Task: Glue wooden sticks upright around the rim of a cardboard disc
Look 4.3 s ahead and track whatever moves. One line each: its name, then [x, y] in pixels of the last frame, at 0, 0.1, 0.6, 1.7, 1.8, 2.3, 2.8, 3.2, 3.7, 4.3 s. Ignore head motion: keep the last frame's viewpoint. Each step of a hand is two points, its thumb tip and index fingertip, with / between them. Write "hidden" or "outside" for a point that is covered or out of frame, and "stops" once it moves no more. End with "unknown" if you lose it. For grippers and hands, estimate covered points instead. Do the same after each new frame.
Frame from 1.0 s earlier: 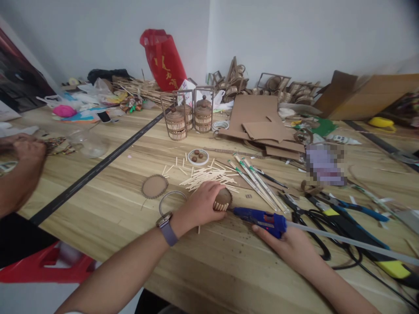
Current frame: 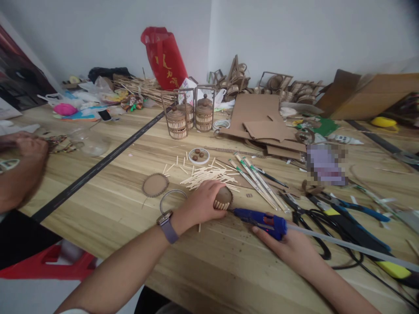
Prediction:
blue hot glue gun: [265, 222] [264, 223] [264, 225] [268, 230] stops
short wooden stick: hidden hidden hidden hidden hidden hidden hidden [237, 208] [229, 208] [229, 207]
right hand: [255, 225]/[253, 228] [254, 226]/[253, 228] [254, 227]/[251, 225] [269, 212]/[285, 225] [267, 203]/[273, 211] [245, 191]/[242, 195] [246, 195]/[241, 193] [241, 203]/[236, 204] [234, 208]/[232, 210] [233, 207]/[232, 210]

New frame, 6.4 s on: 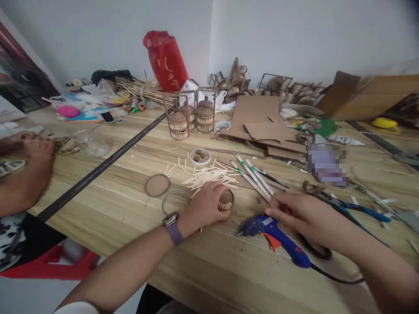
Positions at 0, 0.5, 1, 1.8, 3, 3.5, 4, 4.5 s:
blue hot glue gun: [269, 229] [269, 232] [300, 212] [271, 223] [268, 223] [268, 222] [282, 220] [271, 240]
right hand: [266, 211]/[277, 221] [275, 242]/[281, 245] [284, 225]/[281, 224] [259, 230]/[257, 231] [256, 228]/[251, 229] [257, 229]/[252, 230] [266, 225]/[273, 238] [270, 208]/[283, 221]

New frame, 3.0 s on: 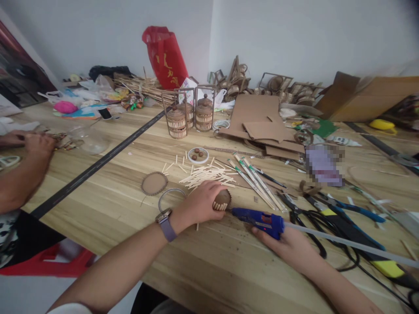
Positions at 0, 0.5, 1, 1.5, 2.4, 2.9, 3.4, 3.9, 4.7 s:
blue hot glue gun: [263, 222] [264, 221] [276, 219] [265, 239] stops
short wooden stick: hidden hidden hidden hidden [238, 188] [232, 209] [229, 208] [228, 208] hidden
right hand: [252, 227]/[247, 228] [253, 228]/[248, 229] [262, 224]/[268, 237] [267, 207]/[279, 221] [238, 192]/[237, 190] [234, 209]/[235, 211] [232, 210]/[232, 213] [231, 209]/[233, 214] [249, 206]/[260, 216]

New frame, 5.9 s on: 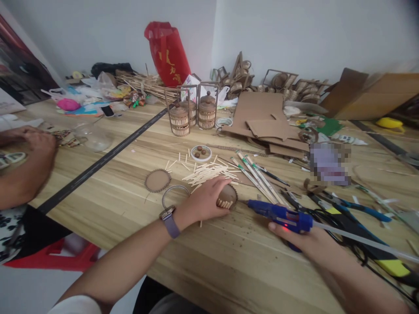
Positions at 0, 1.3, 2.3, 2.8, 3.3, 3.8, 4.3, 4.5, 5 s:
blue hot glue gun: hidden [269, 223] [269, 223] [275, 217] [278, 218] [282, 235] stops
short wooden stick: hidden hidden hidden hidden hidden hidden hidden [241, 183] [234, 206]

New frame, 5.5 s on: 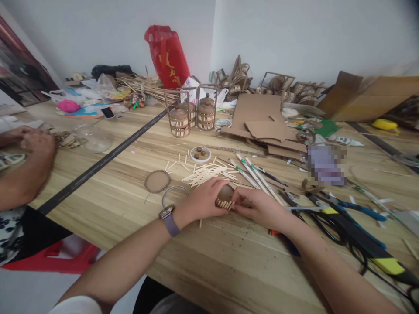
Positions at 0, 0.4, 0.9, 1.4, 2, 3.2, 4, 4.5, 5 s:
blue hot glue gun: [280, 235] [280, 235] [280, 235] [280, 235] [276, 218] [278, 195] [308, 187] [304, 197] [279, 201]
cardboard disc with upright sticks: [225, 197] [225, 197] [226, 197] [227, 199] [226, 199] [235, 215] [238, 215] [222, 208] [221, 203]
right hand: [234, 206]/[236, 208] [233, 205]/[234, 208] [233, 205]/[234, 208] [240, 204]/[236, 196] [275, 230]/[283, 232] [276, 204]/[278, 209] [291, 194]/[295, 203] [279, 203]/[275, 205] [264, 209]/[262, 217]

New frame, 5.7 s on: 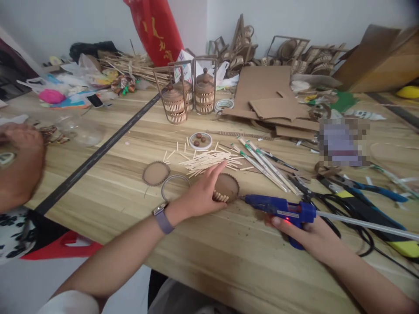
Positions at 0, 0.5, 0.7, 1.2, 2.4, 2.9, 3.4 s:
blue hot glue gun: [287, 212] [277, 218] [274, 218] [271, 218] stops
right hand: [268, 218]/[267, 224] [263, 223]/[263, 226] [260, 224]/[259, 224] [259, 223]/[255, 221] stops

